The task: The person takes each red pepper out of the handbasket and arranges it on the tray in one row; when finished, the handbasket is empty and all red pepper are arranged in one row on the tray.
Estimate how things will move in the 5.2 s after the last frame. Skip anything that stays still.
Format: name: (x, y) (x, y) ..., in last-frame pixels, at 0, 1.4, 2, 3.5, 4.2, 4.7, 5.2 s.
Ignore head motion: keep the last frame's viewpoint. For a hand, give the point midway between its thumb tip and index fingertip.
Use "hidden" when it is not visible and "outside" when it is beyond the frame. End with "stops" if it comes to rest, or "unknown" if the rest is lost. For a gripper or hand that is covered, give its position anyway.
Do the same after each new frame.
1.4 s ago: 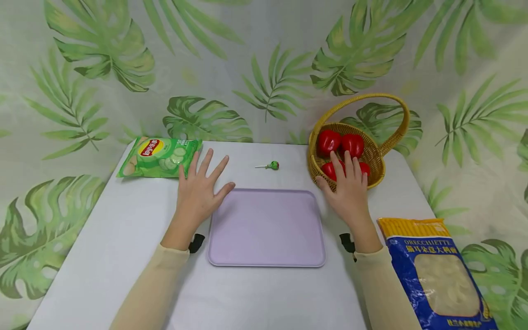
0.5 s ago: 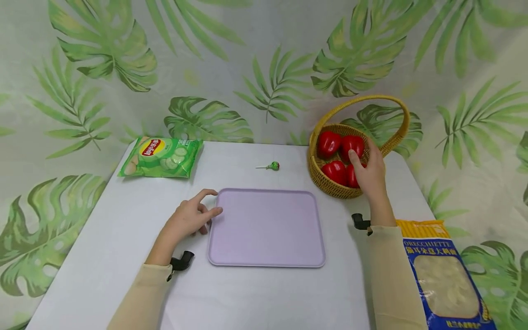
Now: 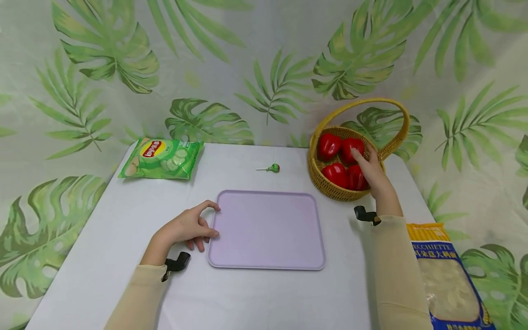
red pepper: (357, 178) (349, 173) (349, 172) (312, 162) (256, 178) (234, 196) (230, 201)
right hand: (363, 146) (350, 162) (350, 164) (317, 155) (261, 171) (237, 188) (231, 194)

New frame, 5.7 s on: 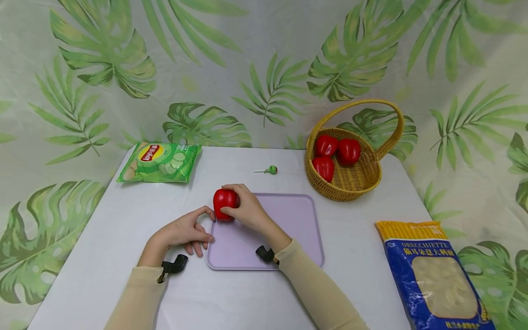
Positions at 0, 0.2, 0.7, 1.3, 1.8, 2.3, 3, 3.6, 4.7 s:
right hand: (227, 197) (227, 197) (230, 193) (267, 163) (312, 149) (335, 147) (330, 155) (327, 156) (325, 161)

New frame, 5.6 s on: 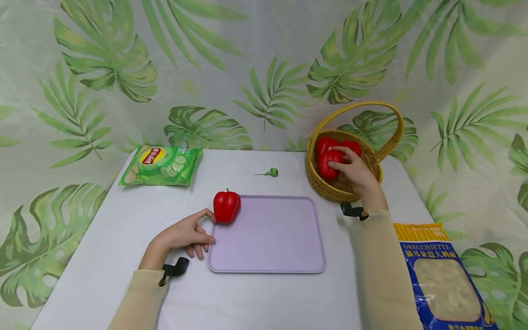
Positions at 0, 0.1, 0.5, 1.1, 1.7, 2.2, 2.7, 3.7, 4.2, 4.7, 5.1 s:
red pepper: (331, 164) (332, 162) (323, 164) (274, 189) (256, 202) (253, 204) stops
right hand: (333, 156) (334, 154) (328, 155) (279, 181) (258, 194) (256, 196) (264, 188) (358, 128) (361, 130) (355, 137) (352, 142)

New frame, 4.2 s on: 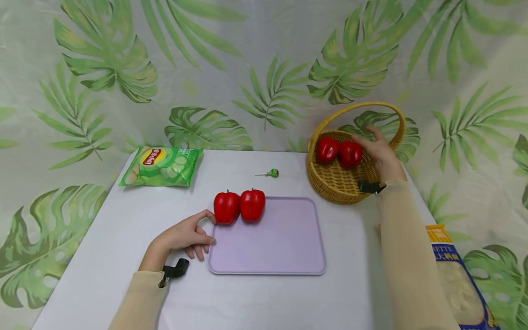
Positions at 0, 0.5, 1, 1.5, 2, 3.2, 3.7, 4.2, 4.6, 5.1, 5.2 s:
red pepper: (350, 154) (350, 155) (350, 155) (350, 155) (349, 155) (352, 147) (344, 149) (308, 175) (286, 197) (279, 203) (279, 203)
right hand: (362, 130) (356, 137) (353, 142) (352, 143) (353, 145) (356, 137) (348, 141) (314, 166) (290, 189) (283, 195) (282, 194)

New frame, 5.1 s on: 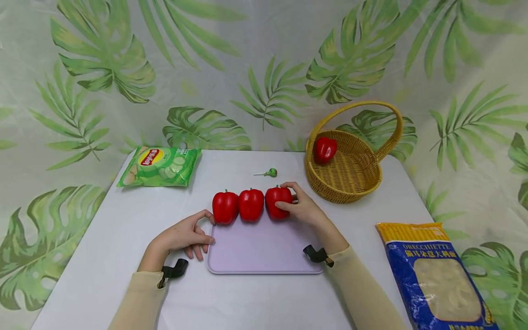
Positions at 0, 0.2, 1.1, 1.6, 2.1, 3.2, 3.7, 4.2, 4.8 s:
right hand: (282, 194) (281, 194) (305, 174) (335, 141) (340, 129) (332, 137) (330, 141) (329, 142) (334, 140)

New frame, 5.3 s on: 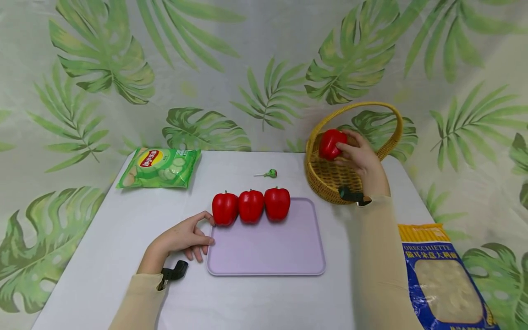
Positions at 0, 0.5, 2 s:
red pepper: (333, 144) (333, 154) (303, 204)
right hand: (341, 138) (342, 148) (309, 196)

